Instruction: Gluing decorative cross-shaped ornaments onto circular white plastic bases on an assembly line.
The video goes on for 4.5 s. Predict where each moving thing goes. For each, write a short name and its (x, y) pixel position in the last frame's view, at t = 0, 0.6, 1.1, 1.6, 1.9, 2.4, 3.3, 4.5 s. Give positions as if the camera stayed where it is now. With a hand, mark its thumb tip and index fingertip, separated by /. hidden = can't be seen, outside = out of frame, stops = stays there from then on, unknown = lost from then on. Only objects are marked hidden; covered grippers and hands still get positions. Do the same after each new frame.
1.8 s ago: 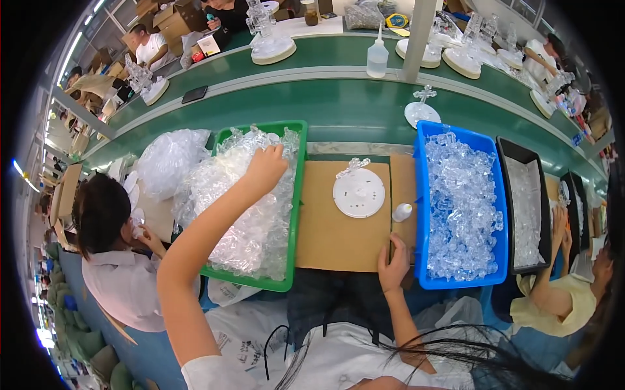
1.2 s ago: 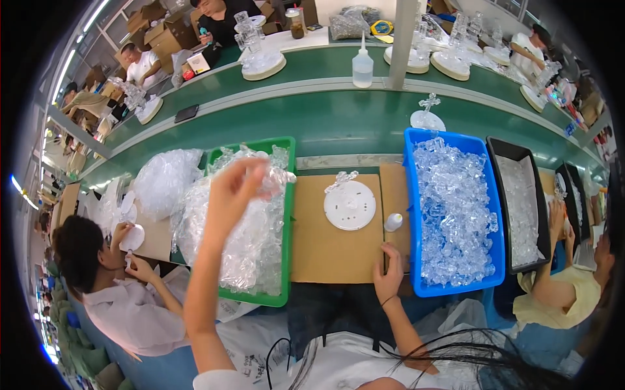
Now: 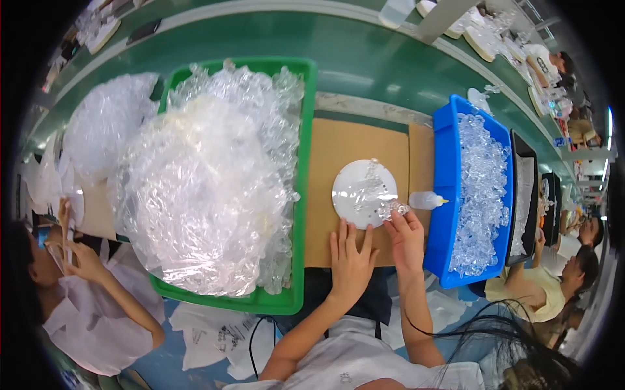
clear plastic figurine: (393, 210) (364, 204) (371, 202) (372, 200) (370, 202) (360, 195) stops
small clear plastic ornament: hidden hidden hidden hidden hidden (487, 216) (375, 256) (354, 198)
left hand: (376, 248)/(371, 224) (370, 247)/(371, 227) (367, 248)/(373, 226) (371, 239)/(374, 222) (374, 246)/(373, 225) (361, 244)/(362, 221) (379, 270)/(380, 243) (348, 241)/(351, 216)
right hand: (395, 211)/(395, 200) (367, 211)/(379, 200) (375, 214)/(383, 202) (371, 212)/(382, 204) (367, 213)/(380, 210) (475, 217)/(480, 208) (391, 256)/(381, 244) (363, 205)/(368, 192)

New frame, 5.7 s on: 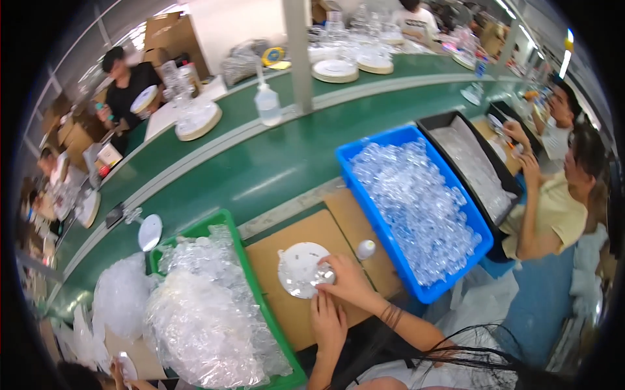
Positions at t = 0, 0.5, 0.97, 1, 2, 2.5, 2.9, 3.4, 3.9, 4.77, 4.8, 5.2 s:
white round base with clear cross: (149, 232) (149, 232) (149, 232) (149, 232) (149, 232) (149, 232) (198, 196) (210, 194) (289, 210) (301, 210) stops
small glue bottle with yellow nozzle: (365, 250) (365, 250) (365, 250) (365, 250) (365, 250) (365, 250) (365, 250) (365, 250) (365, 250) (361, 245) (362, 244) (354, 291)
left hand: (339, 308)/(326, 292) (333, 309)/(321, 295) (342, 311)/(328, 294) (342, 310)/(327, 294) (349, 306)/(334, 292) (353, 306)/(337, 291) (353, 311)/(338, 296) (353, 312)/(339, 297) (347, 311)/(333, 294) (337, 309)/(322, 292) stops
right hand: (319, 286)/(321, 263) (315, 288)/(318, 264) (324, 285)/(325, 266) (323, 284)/(325, 265) (327, 279)/(327, 261) (232, 176)/(235, 161) (227, 193)/(233, 181) (228, 186)/(232, 179) (307, 193)/(304, 189) (356, 258)/(374, 235) (356, 260)/(372, 237) (353, 305)/(356, 284)

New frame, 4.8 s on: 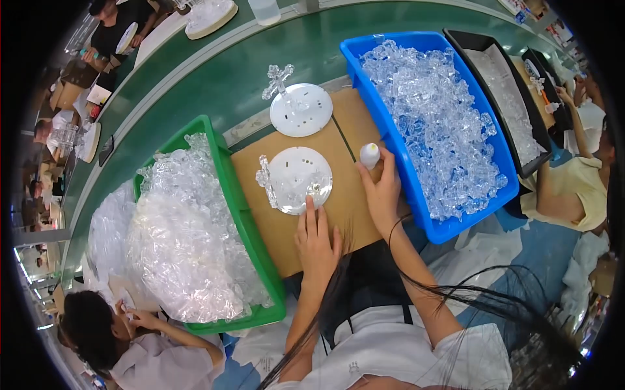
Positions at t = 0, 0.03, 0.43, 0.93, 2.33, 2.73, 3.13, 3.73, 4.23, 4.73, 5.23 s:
clear plastic figurine: (291, 192) (293, 192) (294, 195) (294, 195) (294, 195) (296, 195) (308, 194) (310, 193) stops
small clear plastic ornament: (316, 186) (318, 186) (318, 183) (318, 183) (318, 183) (317, 177) (323, 172) (325, 169) stops
small glue bottle with yellow nozzle: (369, 156) (370, 156) (354, 216) (348, 214) (351, 224) (344, 227) (352, 227) (351, 232) (346, 235) (349, 234) (379, 151)
left hand: (335, 230)/(320, 209) (335, 230)/(320, 209) (335, 231)/(321, 210) (333, 233)/(320, 210) (304, 248)/(296, 229) (308, 229)/(287, 209) (329, 236)/(312, 214) (316, 235)/(296, 213) stops
right hand: (363, 173)/(387, 148) (362, 174)/(384, 150) (352, 228)/(359, 204) (345, 226)/(352, 202) (352, 235)/(355, 211) (344, 237)/(347, 214) (352, 236)/(356, 214) (350, 242)/(354, 218) (346, 245)/(349, 221) (350, 242)/(353, 219) (367, 167)/(387, 145)

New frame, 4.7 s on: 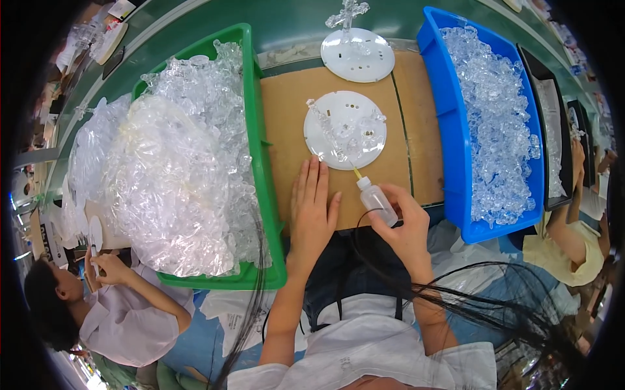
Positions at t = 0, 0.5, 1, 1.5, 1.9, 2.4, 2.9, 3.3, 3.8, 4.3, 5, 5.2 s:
white round base with clear cross: (345, 130) (345, 130) (350, 127) outside outside stops
clear plastic figurine: (345, 144) (345, 144) (366, 43) outside outside hidden hidden hidden hidden hidden hidden hidden
small clear plastic ornament: (371, 124) (371, 124) (386, 32) outside hidden hidden hidden hidden hidden hidden hidden hidden
white round base with clear cross: (357, 55) (357, 55) (357, 55) (357, 55) (357, 55) (349, 82) (322, 130) stops
small glue bottle with yellow nozzle: (377, 202) (431, 125) (426, 132) stops
clear plastic figurine: hidden hidden hidden hidden hidden hidden (213, 61) (272, 90) (329, 169) (330, 117) (350, 118) (372, 111)
right hand: (375, 211)/(386, 187) (416, 136)/(441, 122) (333, 140)/(343, 105) outside outside (363, 44)/(355, 33) (209, 53)/(206, 32) (272, 106)/(258, 75) (343, 183)/(329, 158) (337, 126)/(334, 105) (351, 128)/(353, 110) (358, 124)/(362, 106)

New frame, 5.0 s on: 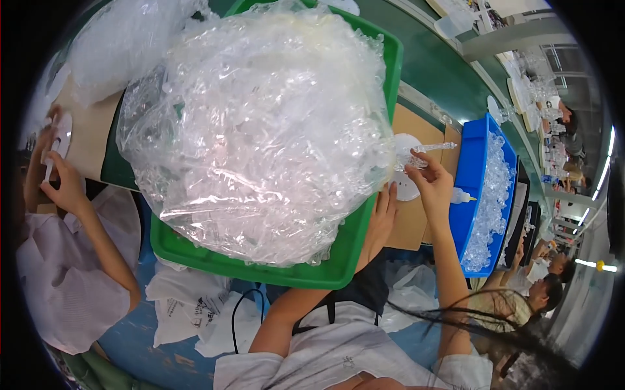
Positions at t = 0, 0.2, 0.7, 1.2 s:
clear plastic figurine: (408, 160) (429, 165) (427, 166) (425, 168)

